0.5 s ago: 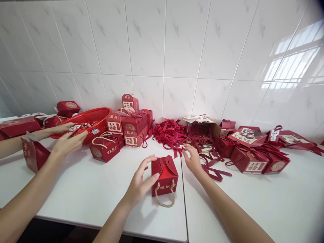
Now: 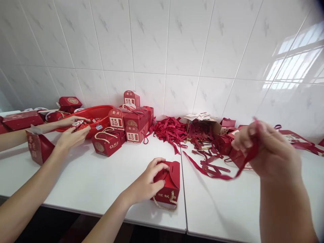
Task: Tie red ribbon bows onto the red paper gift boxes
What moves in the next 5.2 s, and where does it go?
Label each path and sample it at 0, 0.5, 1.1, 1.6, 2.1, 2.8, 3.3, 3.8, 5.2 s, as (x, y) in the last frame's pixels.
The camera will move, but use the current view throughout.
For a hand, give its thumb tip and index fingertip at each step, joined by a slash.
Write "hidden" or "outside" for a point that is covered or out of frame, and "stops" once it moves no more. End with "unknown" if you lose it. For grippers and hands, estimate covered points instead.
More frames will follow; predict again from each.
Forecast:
red satin ribbon: (234, 177) (212, 225) (201, 205) (181, 168) (166, 185) (168, 184) (169, 182) (157, 164) (169, 173)
left hand: (163, 180)/(171, 173) (170, 169)/(174, 167) (165, 156)/(166, 156) (152, 163)/(155, 153) (149, 163)/(153, 157) (155, 161)/(156, 163) (158, 162)/(160, 166) (127, 170)/(127, 173) (158, 166)/(146, 173)
right hand: (246, 129)/(242, 139) (176, 166)/(184, 173) (171, 153)/(170, 160) (190, 143)/(188, 152) (158, 164)/(159, 173) (163, 163)/(166, 171) (162, 165)/(169, 171) (192, 156)/(192, 159) (195, 178)/(196, 184)

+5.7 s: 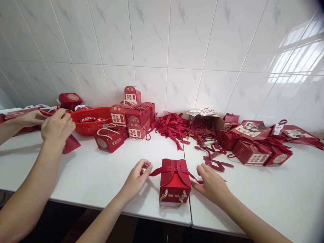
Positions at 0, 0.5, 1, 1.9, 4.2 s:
red satin ribbon: (175, 170) (176, 168) (176, 168) (179, 164) (175, 166)
left hand: (153, 166)/(151, 171) (153, 176)/(152, 165) (142, 167)/(145, 162) (151, 131)/(149, 129) unknown
right hand: (195, 179)/(200, 178) (192, 181)/(192, 179) (206, 169)/(204, 165) (225, 132)/(219, 131) (226, 164)/(236, 174)

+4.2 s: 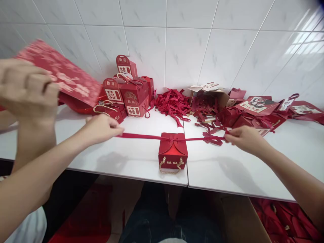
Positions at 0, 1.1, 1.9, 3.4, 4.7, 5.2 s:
red gift box with gold rope handle: (173, 152) (176, 153) (176, 153) (177, 153) (262, 169) (286, 131)
red satin ribbon: (173, 140) (174, 141) (173, 138) (174, 143) (267, 158) (295, 122)
right hand: (223, 136)/(232, 145) (192, 134)/(191, 141) (171, 140)/(170, 140) (186, 138)/(185, 140) (268, 167)/(259, 148) (228, 157)/(230, 147)

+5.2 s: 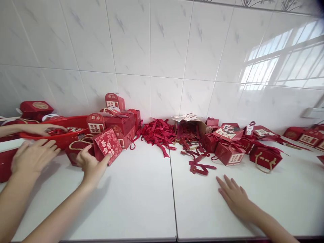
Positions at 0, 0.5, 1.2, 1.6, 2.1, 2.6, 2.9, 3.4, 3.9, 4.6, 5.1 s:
red floral tapered gift box: (107, 146) (127, 146) (148, 145) stops
dark red strap with flower-shaped ends: hidden hidden hidden (188, 154) (186, 156) (187, 157) (176, 146) (156, 158) (158, 171) (161, 173) (152, 171)
right hand: (220, 190)/(219, 177) (165, 187)/(167, 172) (174, 153)/(168, 150) (182, 151)/(183, 151) (181, 152)/(182, 153) (186, 159)/(182, 155) (177, 147)/(175, 148) (155, 155)/(152, 154) (154, 159)/(153, 158) (156, 159)/(154, 161) (153, 159)/(155, 158)

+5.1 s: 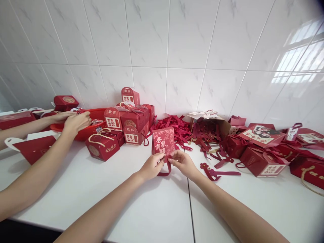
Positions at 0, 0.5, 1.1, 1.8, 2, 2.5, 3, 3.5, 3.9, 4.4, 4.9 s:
red floral tapered gift box: (163, 142) (163, 143) (188, 132) (201, 134) (203, 134) (205, 141) (203, 137) (181, 157) (195, 145) (202, 143) (207, 143)
dark red strap with flower-shaped ends: (166, 172) (174, 151) (195, 127) (204, 135) (205, 135) (203, 134) (213, 123) (163, 127) (166, 146) (174, 139) (180, 142)
left hand: (166, 159)/(165, 165) (162, 136)/(149, 121) (187, 116)/(183, 106) (195, 125)/(197, 119) (197, 128)/(200, 121) (195, 128)/(197, 110) (187, 129)/(192, 133) (156, 101)/(149, 100) (178, 127)/(177, 126) (191, 137)/(200, 133) (194, 137)/(205, 133)
right hand: (169, 160)/(170, 158) (176, 145)/(178, 144) (205, 127)/(206, 127) (215, 133)/(215, 135) (214, 134)/(216, 135) (211, 128)/(228, 119) (220, 116)/(227, 116) (182, 154)/(194, 145) (192, 148)/(206, 144) (198, 147)/(216, 142) (200, 145)/(219, 139)

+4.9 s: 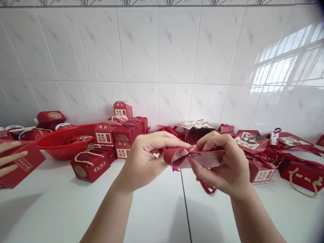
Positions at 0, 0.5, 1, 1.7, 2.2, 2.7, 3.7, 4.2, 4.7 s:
red floral tapered gift box: (197, 157) (194, 154) (194, 152) (187, 152) (181, 159) (175, 163) (192, 164) (193, 161) (181, 164)
dark red strap with flower-shaped ends: (172, 159) (168, 164) (170, 173) (171, 135) (173, 131) (173, 133) (205, 130) (203, 128) (199, 125)
left hand: (184, 153)/(193, 149) (185, 158)/(190, 158) (178, 164)/(191, 166) (183, 146)/(180, 129) (181, 140)/(176, 129) (173, 137)/(161, 110) (163, 126)/(164, 110) (175, 133)/(172, 125) (178, 136)/(183, 131)
right hand: (191, 160)/(206, 154) (191, 164)/(207, 161) (193, 163)/(208, 164) (187, 155)/(202, 151) (183, 147)/(193, 144) (181, 146)/(189, 133) (195, 140)/(198, 131) (195, 137)/(198, 131) (194, 133)/(195, 131)

